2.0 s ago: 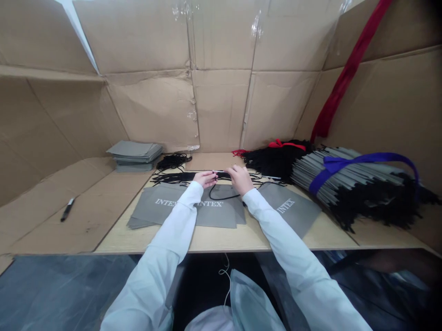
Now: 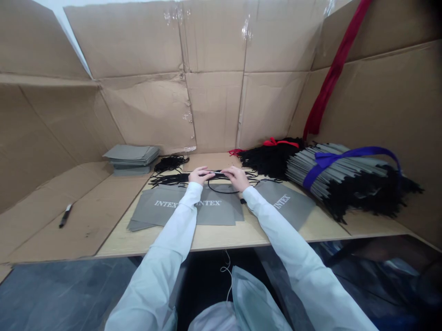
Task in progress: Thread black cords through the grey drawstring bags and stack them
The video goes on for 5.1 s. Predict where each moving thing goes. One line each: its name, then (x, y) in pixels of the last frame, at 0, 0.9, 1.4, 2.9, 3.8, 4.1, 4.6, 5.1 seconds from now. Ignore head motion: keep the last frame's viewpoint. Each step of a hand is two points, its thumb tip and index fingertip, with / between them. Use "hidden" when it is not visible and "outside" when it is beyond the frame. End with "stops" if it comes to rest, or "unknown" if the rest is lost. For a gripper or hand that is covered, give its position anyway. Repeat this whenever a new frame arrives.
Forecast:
grey INTEX drawstring bag: (215, 205) (215, 205) (217, 205) (220, 188) (219, 188) (220, 191) (221, 194) (219, 188)
long white threading needle: (222, 172) (256, 166) (279, 163) (262, 177) (265, 171) (256, 167) (243, 172) (236, 167)
black cord: (218, 191) (239, 185) (252, 185) (240, 187) (240, 185) (239, 186) hidden hidden
left hand: (214, 174)/(211, 172) (225, 195)/(224, 185) (224, 193)/(224, 189) (215, 171)/(218, 168) (219, 175)/(221, 172) (221, 177)/(223, 174) (223, 180)/(225, 179) (219, 175)/(218, 174)
right hand: (225, 173)/(221, 173) (238, 160)/(232, 156) (251, 157)/(247, 155) (233, 170)/(228, 167) (237, 172)/(233, 171) (231, 175)/(229, 174) (226, 179)/(220, 175) (274, 150)/(270, 152)

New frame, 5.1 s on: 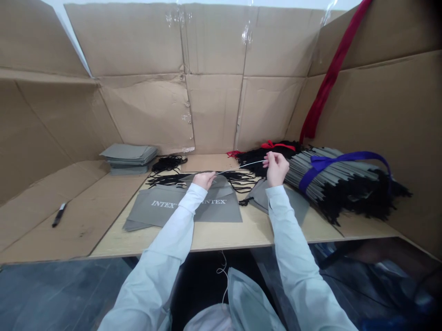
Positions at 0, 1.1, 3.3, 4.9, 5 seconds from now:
grey INTEX drawstring bag: (216, 189) (228, 189) (231, 182) stops
long white threading needle: (233, 168) (222, 174) (232, 162) stops
left hand: (216, 176)/(216, 175) (207, 163)/(209, 158) (179, 173)/(179, 175) unknown
right hand: (271, 153)/(267, 154) (247, 159)/(246, 162) (262, 172)/(263, 170) (267, 171)/(266, 169) (267, 171)/(266, 169)

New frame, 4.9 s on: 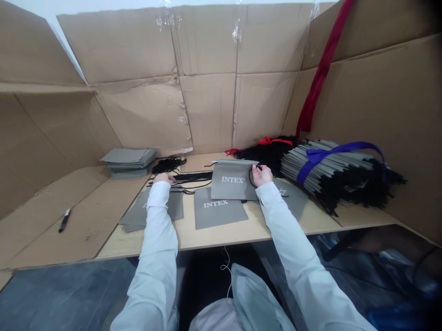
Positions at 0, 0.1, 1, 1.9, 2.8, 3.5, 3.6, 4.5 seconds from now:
grey INTEX drawstring bag: (233, 180) (233, 180) (229, 186) stops
right hand: (265, 166)/(264, 165) (265, 166)/(264, 165) (257, 167)/(256, 166) (258, 166)/(257, 166) (257, 163)/(256, 165) (255, 164)/(254, 165) (255, 165)/(254, 165) (258, 166)/(256, 166)

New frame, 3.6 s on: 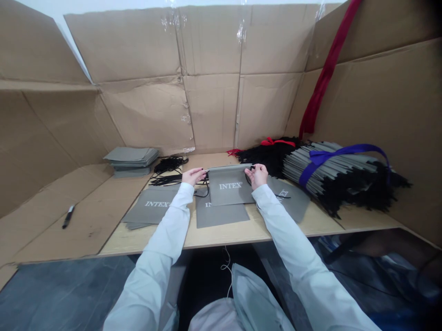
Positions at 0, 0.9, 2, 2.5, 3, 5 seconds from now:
long white threading needle: (230, 166) (232, 170) (232, 169) (234, 169) (235, 169) (263, 164)
left hand: (206, 172)/(202, 170) (207, 175)/(203, 173) (210, 174)/(204, 173) (214, 182)/(208, 173) (213, 179)/(211, 176) unknown
right hand: (257, 165)/(256, 165) (260, 167)/(258, 167) (258, 165)/(258, 167) (262, 167)/(262, 168) (260, 167)/(261, 168) (291, 162)/(288, 164)

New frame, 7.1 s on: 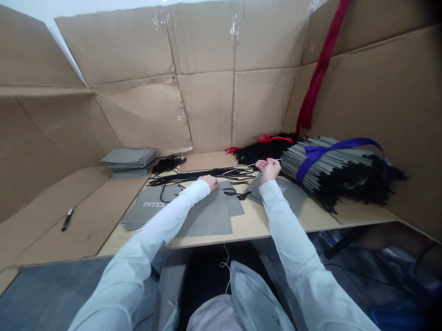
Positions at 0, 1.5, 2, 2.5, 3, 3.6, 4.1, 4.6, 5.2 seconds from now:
long white threading needle: (249, 165) (241, 168) (243, 168) (242, 170) stops
black cord: (229, 191) (214, 197) (219, 200) (218, 202) (216, 202) (216, 202) (216, 200) stops
left hand: (217, 188)/(217, 187) (211, 186)/(207, 184) (218, 188)/(217, 188) (216, 184)/(216, 184) (215, 177)/(216, 178) (218, 178)/(220, 179) (217, 181)/(211, 174) (217, 182)/(216, 176) (217, 180)/(216, 177)
right hand: (269, 159)/(269, 159) (264, 164)/(265, 162) (262, 164)/(263, 162) (260, 164)/(260, 163) stops

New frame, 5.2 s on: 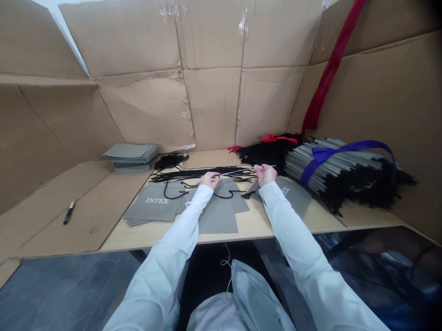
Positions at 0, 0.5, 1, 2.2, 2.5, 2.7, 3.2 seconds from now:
long white threading needle: (244, 170) (244, 170) hidden (256, 176) (270, 161) (271, 164) (276, 167)
black cord: (220, 196) (220, 196) (220, 195) (231, 188) (240, 187) (243, 188) (243, 181)
left hand: (221, 178)/(220, 175) (221, 177)/(220, 175) (217, 171)/(217, 172) (225, 179)/(220, 170) (230, 198)/(227, 190) (228, 197)/(227, 192) (225, 179)/(223, 177)

